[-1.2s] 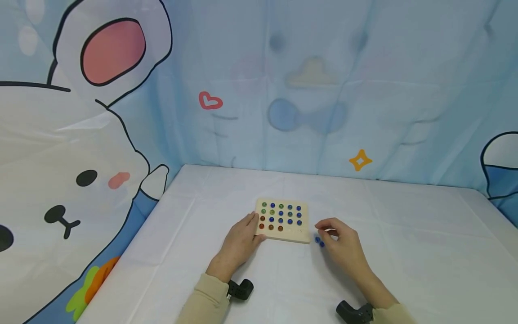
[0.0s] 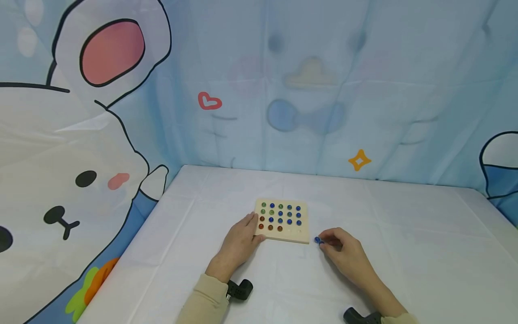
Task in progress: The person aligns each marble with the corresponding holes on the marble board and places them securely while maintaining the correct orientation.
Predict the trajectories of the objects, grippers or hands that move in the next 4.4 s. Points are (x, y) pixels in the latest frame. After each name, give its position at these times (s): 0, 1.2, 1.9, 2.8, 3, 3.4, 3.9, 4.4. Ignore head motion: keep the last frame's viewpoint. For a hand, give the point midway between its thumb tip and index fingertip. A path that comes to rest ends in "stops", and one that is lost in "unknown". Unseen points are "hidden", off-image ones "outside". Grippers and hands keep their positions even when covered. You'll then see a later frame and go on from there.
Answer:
blue glass marble: (321, 243) (323, 238) (310, 230) (294, 227) (292, 228) stops
right hand: (333, 238) (335, 234) (324, 226) (307, 224) (305, 225) stops

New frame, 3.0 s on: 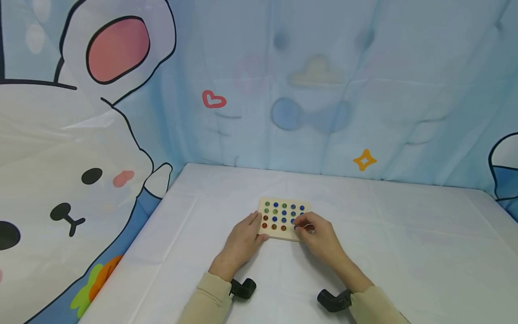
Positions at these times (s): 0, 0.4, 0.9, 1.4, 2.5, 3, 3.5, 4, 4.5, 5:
right hand: (309, 225) (306, 225) (305, 227) (307, 226) (328, 223) (334, 227) (334, 231) stops

